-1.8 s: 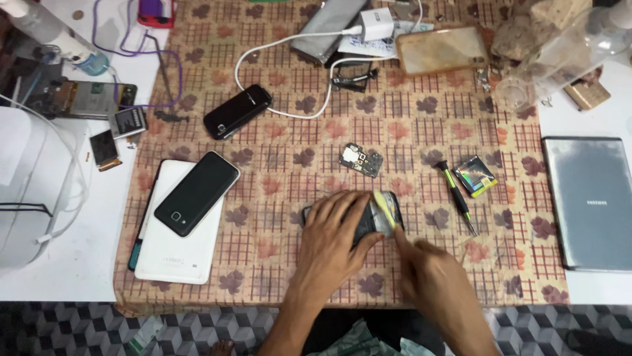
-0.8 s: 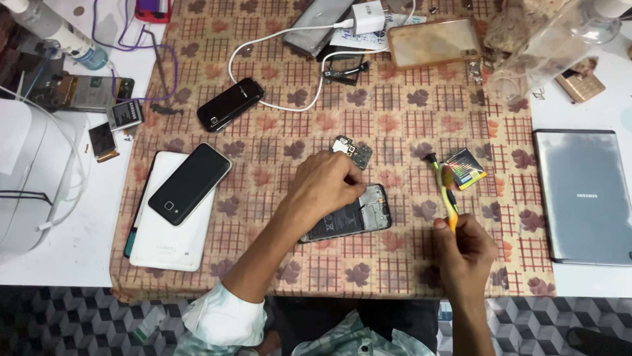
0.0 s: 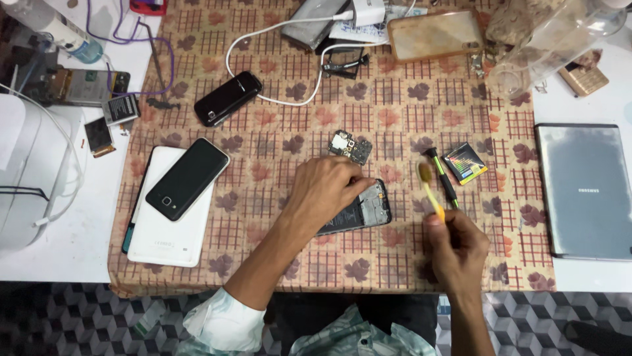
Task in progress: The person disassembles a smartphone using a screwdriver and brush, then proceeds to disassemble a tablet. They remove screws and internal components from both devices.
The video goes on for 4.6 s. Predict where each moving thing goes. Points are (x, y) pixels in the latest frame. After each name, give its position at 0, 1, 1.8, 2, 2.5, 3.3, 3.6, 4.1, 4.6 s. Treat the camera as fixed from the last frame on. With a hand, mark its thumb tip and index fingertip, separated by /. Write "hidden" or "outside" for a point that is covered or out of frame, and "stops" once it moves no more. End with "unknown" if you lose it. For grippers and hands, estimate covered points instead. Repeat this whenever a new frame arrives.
yellow toothbrush: (439, 210) (378, 233) (376, 224) (391, 217) (387, 208) (380, 231) (385, 237) (386, 238) (436, 185)
left hand: (366, 181)/(353, 180) (356, 207)/(353, 198) (355, 209)/(352, 200) (356, 209)/(354, 200) (356, 213)/(353, 204) stops
right hand: (434, 218)/(429, 225) (393, 270)/(383, 234) (393, 255)/(385, 228) (394, 243)/(387, 222) (392, 248)/(385, 231) (389, 264)/(389, 241) (398, 279)/(391, 243) (403, 282)/(394, 246) (457, 206)/(458, 192)

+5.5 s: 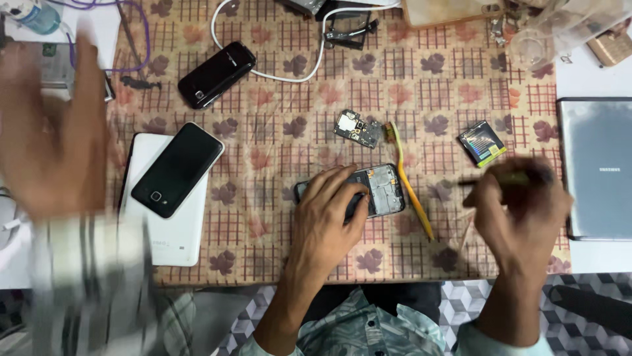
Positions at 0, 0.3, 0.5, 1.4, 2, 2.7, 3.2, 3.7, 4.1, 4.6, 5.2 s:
yellow toothbrush: (407, 184) (407, 184) (407, 184) (407, 184) (407, 184) (407, 184) (407, 184) (407, 184) (407, 184) (405, 192) (391, 230)
green and black screwdriver: (509, 179) (417, 234) (411, 238) (404, 230) (413, 215) (424, 215) (360, 186) (415, 269) (441, 157) (436, 158) (436, 158)
right hand: (488, 177)/(489, 172) (411, 224)/(412, 211) (399, 219)/(397, 209) (387, 216)/(386, 210) (396, 205)/(394, 204) (411, 207)/(403, 195) (375, 204)/(372, 188) (402, 255)/(393, 232) (437, 166)/(455, 147) (418, 227)/(416, 201) (401, 272)/(388, 237)

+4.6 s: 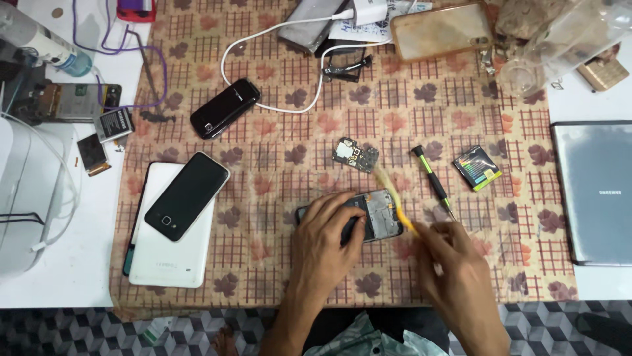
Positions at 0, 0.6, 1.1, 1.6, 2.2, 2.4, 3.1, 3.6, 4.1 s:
yellow toothbrush: (403, 218) (391, 255) (393, 253) (394, 248) (379, 221) (401, 237) (409, 234) (398, 218) (478, 229)
left hand: (361, 219)/(357, 212) (363, 219)/(359, 213) (362, 221)/(358, 213) (363, 221)/(359, 215) (362, 221)/(358, 213) (361, 221)/(358, 214) (361, 220)/(358, 211) (358, 224)/(356, 216) (397, 234)/(382, 212)
right hand: (420, 251)/(417, 226) (405, 298)/(391, 262) (415, 291)/(395, 255) (422, 288)/(400, 259) (390, 273)/(380, 229) (413, 270)/(397, 231) (420, 271)/(417, 229) (412, 255)/(407, 216) (483, 238)/(472, 221)

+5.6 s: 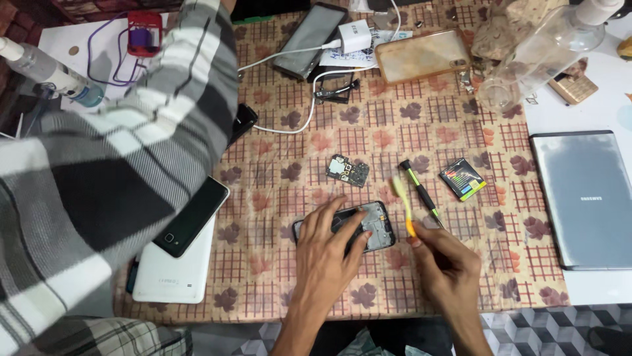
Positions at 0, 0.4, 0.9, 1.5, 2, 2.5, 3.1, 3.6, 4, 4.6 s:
yellow toothbrush: (410, 225) (397, 254) (384, 251) (388, 226) (377, 236) (388, 234) (414, 268) (411, 248) (415, 237) (459, 212)
left hand: (364, 234)/(359, 215) (355, 226)/(353, 217) (355, 226)/(352, 218) (350, 226)/(349, 215) (356, 227)/(346, 208) (360, 230)/(347, 208) (359, 227)/(350, 207) (359, 229)/(350, 209) (357, 230)/(349, 209) (361, 235)/(348, 210)
right hand: (416, 242)/(414, 228) (411, 289)/(398, 256) (395, 302)/(382, 259) (395, 269)/(382, 236) (394, 280)/(381, 246) (405, 279)/(389, 250) (437, 298)/(413, 275) (458, 245)/(419, 245) (449, 233)/(411, 236) (463, 226)/(452, 211)

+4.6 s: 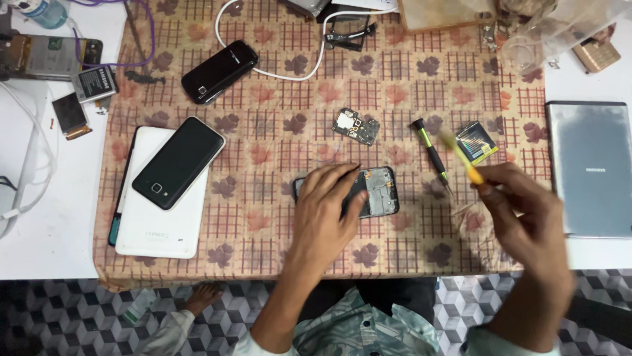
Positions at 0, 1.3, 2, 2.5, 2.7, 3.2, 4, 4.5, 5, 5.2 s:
yellow toothbrush: (474, 175) (476, 189) (438, 197) (443, 192) (457, 191) (426, 182) (402, 192) (412, 185) stops
opened smartphone: (348, 194) (347, 207) (347, 207) (347, 207) (351, 196) stops
small circuit board: (355, 126) (360, 127) (405, 194) (406, 188) (408, 179) (388, 173) (381, 179) stops
left hand: (367, 196)/(355, 169) (354, 137)/(339, 96) (382, 190)/(391, 172) (378, 172)/(383, 152) (370, 178)/(366, 152) (350, 178)/(351, 164) (365, 189)/(355, 162) (367, 190)/(363, 160) (381, 202)/(362, 164) (383, 203)/(360, 162)
right hand: (476, 189)/(466, 174) (461, 192)/(472, 188) (411, 204)/(411, 182) (413, 202)/(419, 182) (417, 196)/(425, 179) (399, 191)/(406, 173) (394, 198)/(396, 187) (395, 195)/(398, 183) (399, 195)/(402, 178) (397, 195)/(403, 175)

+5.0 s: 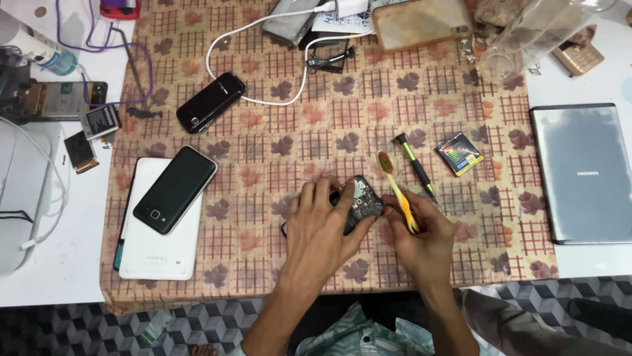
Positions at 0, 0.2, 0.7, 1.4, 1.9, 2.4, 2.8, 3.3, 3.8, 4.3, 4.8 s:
yellow toothbrush: (403, 200) (403, 200) (404, 195) (504, 191) (502, 176) (403, 224) (437, 216) (428, 213) (606, 191) (631, 185) outside
opened smartphone: (339, 212) (339, 213) (340, 212) (337, 198) (335, 207) (356, 214) (296, 180) (180, 83) (188, 94) (191, 98) (191, 98)
small circuit board: (362, 199) (362, 199) (363, 197) (331, 164) (318, 176) hidden hidden hidden hidden (204, 65) (204, 65)
grey Samsung tablet: (587, 173) (587, 173) (587, 173) (587, 173) (587, 173) (587, 173) (587, 173) (587, 173) (587, 173) (584, 183) (610, 204)
left hand: (369, 220)/(349, 184) (373, 220)/(347, 182) (365, 220)/(350, 177) (354, 171)/(305, 147) (326, 190)/(292, 178) (349, 247)/(339, 177) (305, 215)/(274, 171) (200, 96)/(152, 105) (182, 86)/(142, 85) (451, 272)/(447, 239) (551, 257)/(522, 216)
right hand: (390, 211)/(391, 195) (388, 212)/(392, 192) (390, 209)/(390, 194) (462, 193)/(464, 187) (470, 190)/(479, 169) (382, 256)/(399, 192) (400, 239)/(440, 174) (406, 230)/(414, 192) (542, 180)/(577, 172) (565, 212)/outside outside

